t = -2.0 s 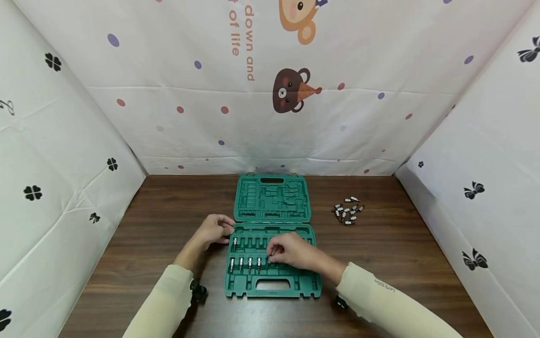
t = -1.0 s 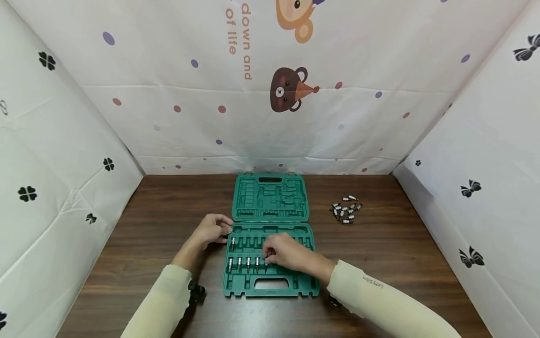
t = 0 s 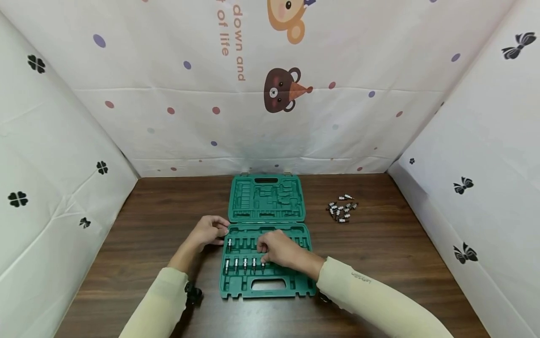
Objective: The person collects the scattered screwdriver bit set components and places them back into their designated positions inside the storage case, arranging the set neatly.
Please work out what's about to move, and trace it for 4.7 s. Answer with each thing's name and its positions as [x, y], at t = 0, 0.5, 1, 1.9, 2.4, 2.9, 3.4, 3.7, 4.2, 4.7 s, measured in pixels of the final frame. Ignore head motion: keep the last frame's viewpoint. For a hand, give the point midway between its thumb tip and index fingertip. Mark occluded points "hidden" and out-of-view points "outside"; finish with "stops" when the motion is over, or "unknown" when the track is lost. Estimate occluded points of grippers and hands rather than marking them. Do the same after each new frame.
right hand: [259, 262] [259, 262] [266, 257] [299, 236] [324, 221] [343, 213] [354, 209] stops

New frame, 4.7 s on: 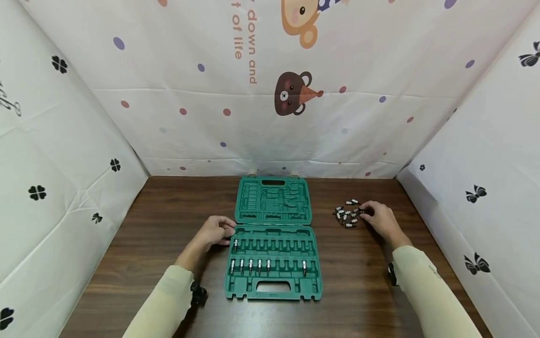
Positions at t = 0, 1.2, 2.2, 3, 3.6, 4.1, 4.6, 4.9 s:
silver socket screwdriver bit: [362, 211] [363, 213] [347, 217] [320, 225] [297, 239] [286, 251] [279, 260] [278, 262]
right hand: [364, 213] [366, 214] [351, 218] [321, 226] [299, 241] [287, 254] [280, 264] [278, 266]

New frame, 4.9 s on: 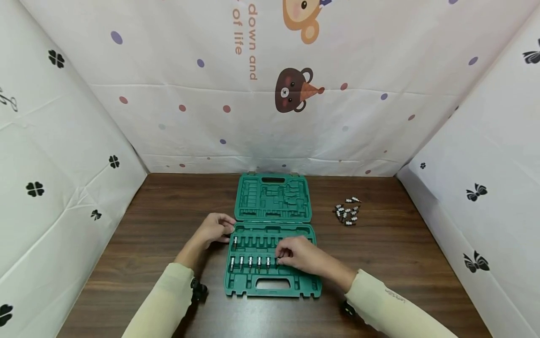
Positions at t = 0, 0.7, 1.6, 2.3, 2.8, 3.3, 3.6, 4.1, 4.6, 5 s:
right hand: [278, 264] [276, 263] [274, 260] [275, 260] [283, 254] [298, 242] [311, 234] [331, 226] [348, 224] [350, 225]

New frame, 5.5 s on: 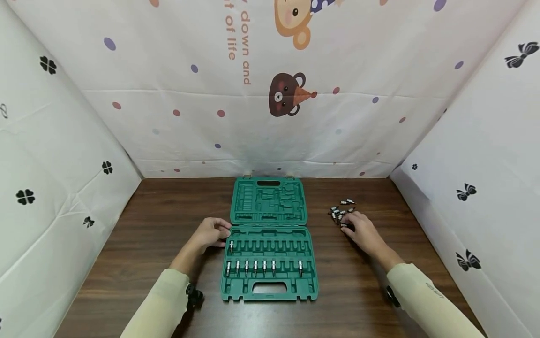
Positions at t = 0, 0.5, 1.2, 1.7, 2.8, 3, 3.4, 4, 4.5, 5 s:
silver socket screwdriver bit: [344, 225] [344, 224] [341, 224] [332, 226] [299, 247] [294, 252] [286, 258] [283, 263] stops
right hand: [345, 228] [344, 228] [344, 226] [333, 229] [300, 250] [294, 256] [286, 263] [282, 267] stops

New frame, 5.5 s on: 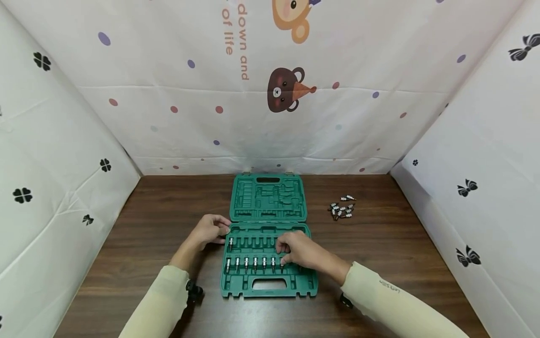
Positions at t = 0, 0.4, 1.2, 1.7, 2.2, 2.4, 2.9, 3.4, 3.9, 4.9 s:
right hand: [280, 262] [280, 262] [279, 261] [290, 248] [310, 233] [320, 229] [344, 223] [348, 219] stops

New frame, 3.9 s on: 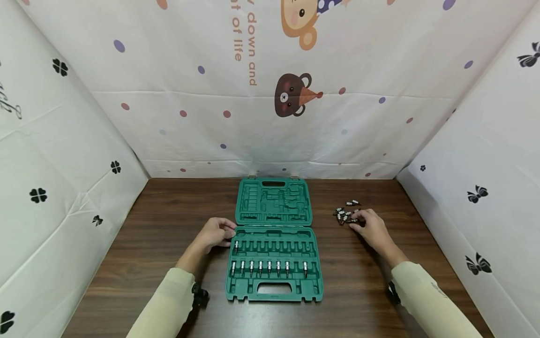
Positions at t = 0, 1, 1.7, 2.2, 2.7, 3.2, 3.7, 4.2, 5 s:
silver socket screwdriver bit: [354, 221] [354, 222] [342, 226] [329, 230] [316, 237] [304, 250] [297, 259] [296, 263] [296, 266]
right hand: [355, 223] [356, 224] [344, 229] [331, 233] [316, 241] [304, 254] [298, 263] [295, 266] [295, 269]

